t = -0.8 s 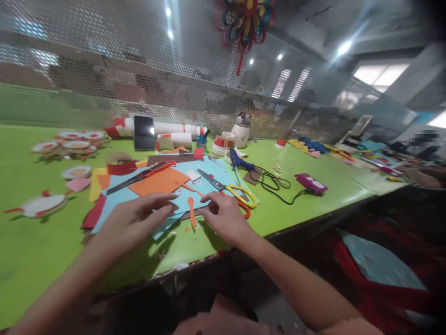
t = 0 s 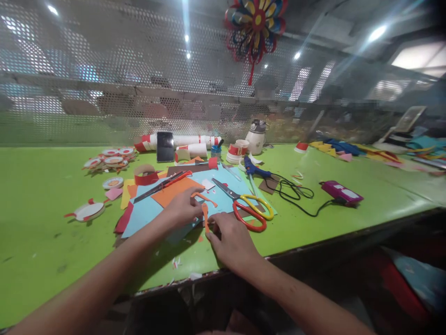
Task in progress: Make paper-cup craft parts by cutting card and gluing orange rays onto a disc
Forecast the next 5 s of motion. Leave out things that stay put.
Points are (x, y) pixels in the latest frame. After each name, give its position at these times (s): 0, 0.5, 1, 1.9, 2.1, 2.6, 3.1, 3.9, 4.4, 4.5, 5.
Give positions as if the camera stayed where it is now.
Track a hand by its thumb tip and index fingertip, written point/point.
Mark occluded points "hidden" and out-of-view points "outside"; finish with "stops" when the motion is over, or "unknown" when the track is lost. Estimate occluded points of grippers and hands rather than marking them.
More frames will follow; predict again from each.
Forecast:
orange card cutout with round head: (206, 218) (209, 220) (199, 213) (203, 187) (206, 189) (202, 199) (203, 196) (197, 205) (139, 163) stops
left hand: (202, 210)/(206, 193) (212, 213)/(209, 184) (204, 205)/(203, 176) (185, 187)/(188, 175) (161, 170)/(163, 163) unknown
right hand: (211, 234)/(208, 225) (216, 212)/(215, 214) (202, 205)/(204, 205) (204, 181)/(210, 183) (208, 183)/(212, 184) (204, 191)/(210, 192) (206, 189)/(211, 189) (200, 193)/(206, 197) (217, 169)/(222, 180) (216, 171)/(222, 181) (207, 189)/(211, 188)

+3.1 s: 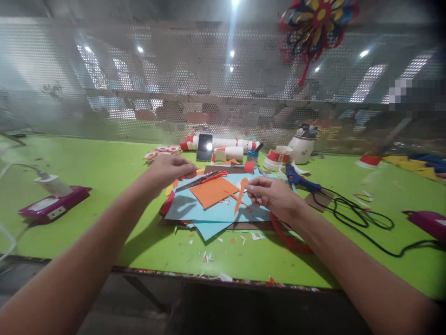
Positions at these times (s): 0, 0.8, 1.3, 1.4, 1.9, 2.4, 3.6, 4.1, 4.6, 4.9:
orange card cutout with round head: (240, 195) (234, 203) (186, 155) (186, 156) (185, 156) (155, 143) (136, 133) (143, 135) (147, 135) (148, 136)
right hand: (245, 187)/(249, 189) (240, 190)/(244, 196) (258, 169)/(262, 182) (256, 172)/(260, 184) (241, 191)/(245, 191) (243, 183)/(237, 180) unknown

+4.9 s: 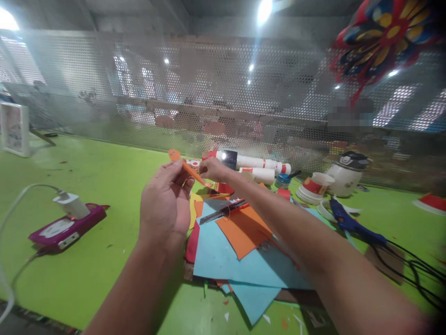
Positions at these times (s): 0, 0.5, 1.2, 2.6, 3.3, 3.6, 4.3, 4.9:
orange card cutout with round head: (187, 167) (240, 202) (280, 251) (271, 229) (272, 235) (275, 235) (276, 240) (278, 242)
white and red paper-cup strip: (215, 186) (269, 201) (348, 272) (320, 247) (316, 247) (319, 248) (322, 253) (323, 254)
blue hot glue gun: (352, 224) (352, 224) (352, 224) (371, 207) (346, 251) (349, 252) stops
left hand: (184, 164)/(181, 168) (239, 197)/(239, 196) (285, 240)/(278, 240) (276, 225)/(271, 234) (278, 227)/(273, 237) (282, 230)/(277, 239) stops
right hand: (196, 176)/(196, 172) (265, 194)/(264, 194) (310, 253)/(303, 249) (366, 213)/(368, 214) (345, 268)/(329, 256) (345, 267)/(333, 264) (349, 271)/(335, 262) (351, 270)/(337, 263)

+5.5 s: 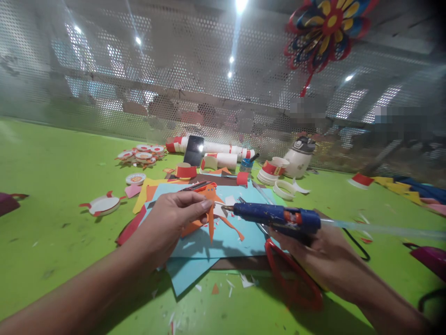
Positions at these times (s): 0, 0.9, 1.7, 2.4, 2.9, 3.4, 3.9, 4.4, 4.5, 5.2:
orange card cutout with round head: (210, 214) (211, 215) (209, 220) (210, 216) (208, 213) (207, 213) (208, 217) (221, 231) (225, 239) (236, 234)
white and red paper-cup strip: (218, 208) (219, 210) (218, 212) (220, 208) (218, 211) (216, 211) (219, 214) (230, 231) (234, 237) (233, 235)
blue hot glue gun: (279, 218) (280, 220) (275, 237) (321, 182) (316, 186) (309, 192) (300, 200) stops
left hand: (216, 203)/(214, 211) (215, 203)/(214, 212) (217, 206)/(213, 211) (215, 204)/(212, 207) (216, 205)/(210, 211) (213, 206)/(210, 211) (217, 211)/(212, 217) (227, 223)/(223, 233) (231, 230)/(228, 242) (232, 230)/(231, 233)
right hand: (273, 232)/(264, 222) (275, 233)/(265, 226) (284, 245)/(265, 227) (306, 185)/(305, 188) unknown

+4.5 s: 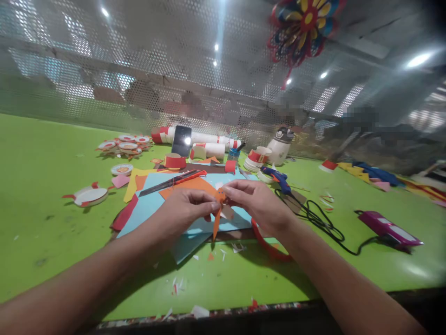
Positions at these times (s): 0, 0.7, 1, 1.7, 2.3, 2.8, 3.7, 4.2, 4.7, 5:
orange card cutout with round head: (218, 213) (227, 209) (227, 208) (226, 205) (225, 206) (225, 205) (223, 203) stops
white and red paper-cup strip: (226, 210) (225, 209) (226, 208) (225, 208) (223, 209) (222, 208) (221, 205) (220, 200) stops
left hand: (223, 205)/(221, 215) (224, 205)/(223, 209) (225, 209)/(221, 209) (228, 209)/(218, 207) (226, 209)/(217, 207) (225, 208)/(217, 208) (224, 206)/(214, 205) stops
right hand: (225, 191)/(222, 197) (232, 188)/(234, 194) (233, 186)/(235, 194) (233, 184)/(234, 192) (234, 186)/(234, 196) (232, 186)/(234, 196) (232, 189)/(231, 193) (222, 202)/(224, 208) (222, 203)/(225, 211) (222, 206)/(221, 209)

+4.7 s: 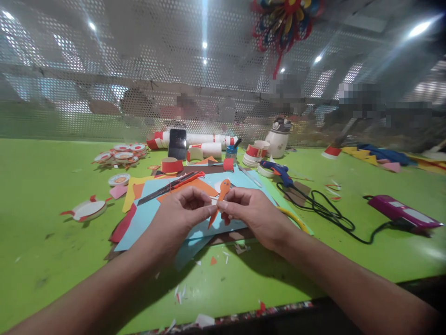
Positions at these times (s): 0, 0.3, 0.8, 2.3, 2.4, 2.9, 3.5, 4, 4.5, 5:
white and red paper-cup strip: (215, 202) (215, 201) (215, 202) (212, 201) (212, 201) (211, 200) stops
left hand: (219, 206)/(209, 206) (219, 206)/(208, 204) (219, 207)/(209, 203) (220, 208)/(208, 197) (219, 207)/(208, 196) (217, 208)/(208, 193) (218, 203)/(209, 194) (217, 205)/(209, 194) (214, 206)/(211, 195) (220, 211)/(214, 195)

